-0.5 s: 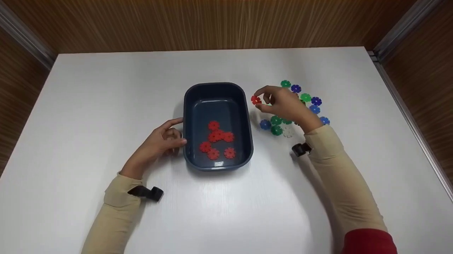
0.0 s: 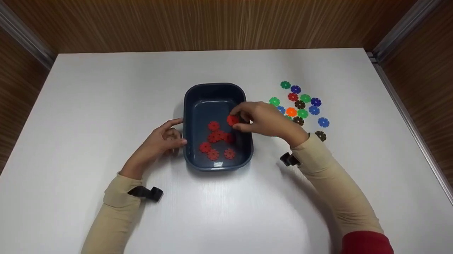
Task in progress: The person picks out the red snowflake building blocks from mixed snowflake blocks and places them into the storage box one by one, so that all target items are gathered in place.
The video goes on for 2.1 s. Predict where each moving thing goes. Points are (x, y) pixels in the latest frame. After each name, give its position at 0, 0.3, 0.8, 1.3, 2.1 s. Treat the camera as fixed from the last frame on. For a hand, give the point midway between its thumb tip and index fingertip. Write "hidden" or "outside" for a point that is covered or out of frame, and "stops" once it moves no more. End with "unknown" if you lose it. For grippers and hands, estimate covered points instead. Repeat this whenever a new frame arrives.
red snowflake block: (232, 120) (224, 132) (222, 146) stops
right hand: (238, 121) (230, 131) (236, 124) (269, 96) (297, 94)

